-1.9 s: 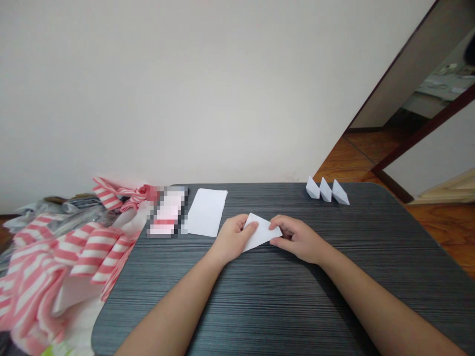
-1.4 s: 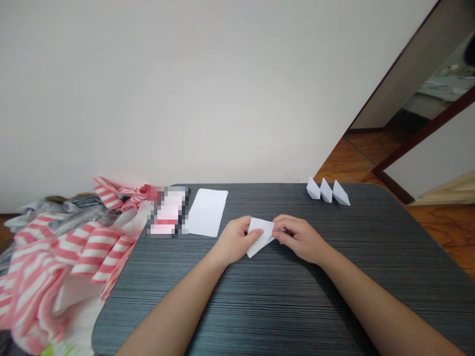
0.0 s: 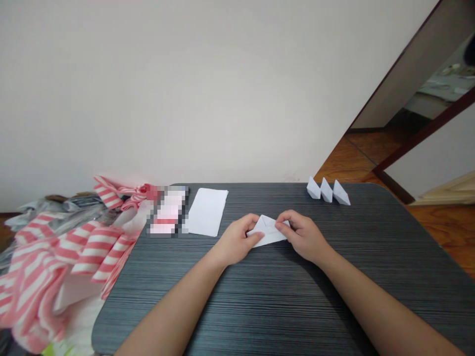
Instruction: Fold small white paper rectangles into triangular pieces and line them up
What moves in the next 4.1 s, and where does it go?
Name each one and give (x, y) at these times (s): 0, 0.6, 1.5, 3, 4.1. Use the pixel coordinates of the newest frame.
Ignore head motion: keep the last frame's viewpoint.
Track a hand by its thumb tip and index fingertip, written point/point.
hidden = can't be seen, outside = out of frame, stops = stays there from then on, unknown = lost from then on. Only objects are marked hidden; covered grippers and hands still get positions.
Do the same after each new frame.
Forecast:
left hand: (264, 235)/(267, 227) (265, 234)/(265, 233) (263, 229)/(263, 237) (257, 222)/(260, 230) (264, 230)/(265, 235)
right hand: (278, 225)/(278, 227) (271, 235)/(269, 227) (274, 232)/(279, 241) (280, 220)/(281, 237) (275, 232)/(281, 243)

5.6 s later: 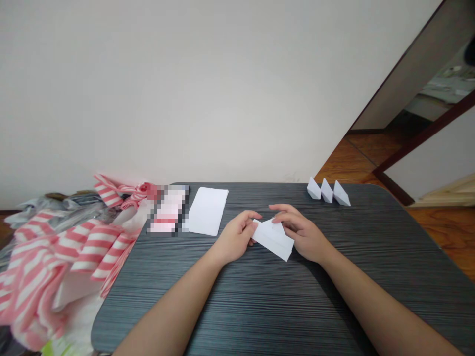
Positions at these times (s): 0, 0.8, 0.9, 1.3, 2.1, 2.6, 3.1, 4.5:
white folded paper triangle: (273, 237) (270, 237) (270, 237) (267, 228) (267, 232) (263, 227) (262, 227) (265, 220)
left hand: (258, 223)/(262, 219) (260, 225)/(264, 233) (263, 229)/(262, 235) (260, 225)/(256, 228) (263, 229)/(265, 233) (259, 223)/(260, 226) (260, 225)/(262, 229) (263, 233)/(260, 225)
right hand: (281, 228)/(272, 224) (277, 230)/(268, 220) (277, 230)/(268, 217) (277, 229)/(270, 222) (276, 228)/(274, 229) (280, 233)/(266, 230) (276, 236)/(267, 233) (280, 223)/(281, 230)

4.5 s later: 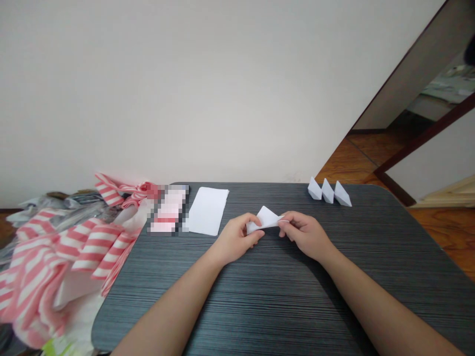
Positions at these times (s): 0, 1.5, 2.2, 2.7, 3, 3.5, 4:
left hand: (263, 233)/(261, 225) (258, 222)/(258, 224) (257, 220)/(255, 222) (259, 222)/(252, 215) (259, 222)/(252, 215) (261, 226)/(261, 229) (263, 227)/(262, 231)
right hand: (281, 223)/(281, 230) (284, 221)/(283, 221) (284, 220)/(282, 218) (281, 224)/(275, 217) (281, 222)/(275, 227) (277, 228)/(272, 226) (278, 225)/(275, 231)

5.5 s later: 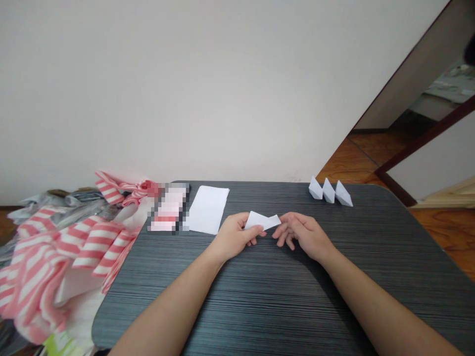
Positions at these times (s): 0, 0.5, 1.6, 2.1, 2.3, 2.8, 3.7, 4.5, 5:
white folded paper triangle: (259, 222) (260, 224) (265, 226) (267, 225) (269, 226) (271, 223) (273, 218) (270, 221) (266, 224)
left hand: (263, 227)/(264, 227) (265, 231)/(265, 232) (267, 233)/(268, 238) (266, 236)/(271, 243) (267, 236)/(271, 244) (267, 233)/(268, 243) (266, 233)/(266, 241) (266, 235)/(263, 245) (265, 231)/(264, 242)
right hand: (286, 215)/(278, 224) (276, 226)/(276, 238) (271, 233)/(271, 240) (271, 233)/(274, 241) (272, 233)/(274, 243) (272, 233)/(274, 243) (275, 224)/(278, 240) (275, 227)/(276, 239) (278, 221)/(279, 236)

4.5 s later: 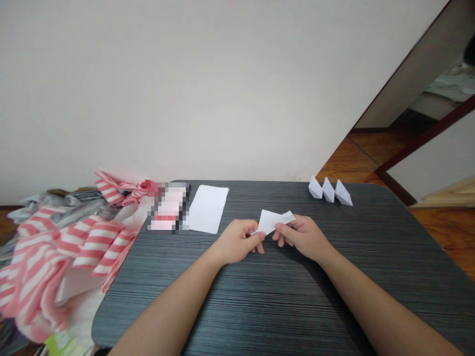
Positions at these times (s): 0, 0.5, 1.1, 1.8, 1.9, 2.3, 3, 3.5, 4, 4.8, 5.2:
white folded paper triangle: (270, 222) (266, 224) (263, 226) (263, 227) (263, 227) (259, 223) (259, 223) (261, 225) (262, 229) stops
left hand: (266, 235)/(263, 245) (265, 231)/(264, 242) (266, 231)/(267, 233) (266, 232)/(268, 227) (267, 233)/(270, 230) (262, 227)/(266, 230) (261, 225)/(263, 230) (262, 228)/(266, 232) (267, 235)/(269, 233) (265, 230)/(267, 223) (265, 229)/(264, 229)
right hand: (274, 227)/(275, 239) (278, 221)/(279, 236) (279, 220)/(280, 234) (278, 221)/(276, 234) (278, 221)/(276, 233) (280, 224)/(279, 217) (278, 227)/(271, 223) (276, 227)/(275, 232) stops

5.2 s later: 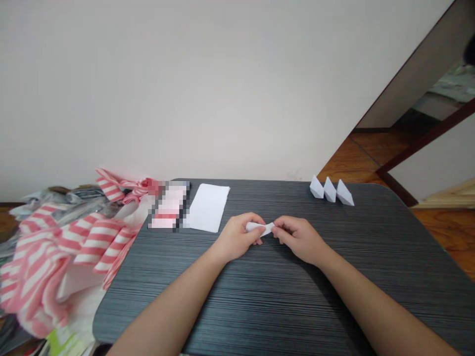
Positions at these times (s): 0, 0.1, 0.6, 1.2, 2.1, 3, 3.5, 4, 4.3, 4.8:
white folded paper triangle: (260, 228) (260, 229) (260, 230) (257, 234) (259, 235) (257, 235) (263, 251) (275, 224) (270, 220) (273, 216)
left hand: (266, 228)/(266, 228) (266, 228)/(266, 228) (266, 227)/(269, 233) (266, 229)/(268, 232) (267, 229)/(269, 236) (258, 217)/(266, 224) (267, 233)/(273, 233) (263, 226)/(260, 233) stops
right hand: (274, 229)/(273, 234) (275, 229)/(275, 236) (279, 224)/(274, 233) (277, 231)/(269, 233) (277, 229)/(270, 229) (277, 229)/(277, 237) (274, 231)/(275, 239) (280, 224)/(275, 229) (290, 214)/(283, 224) (284, 216)/(285, 228)

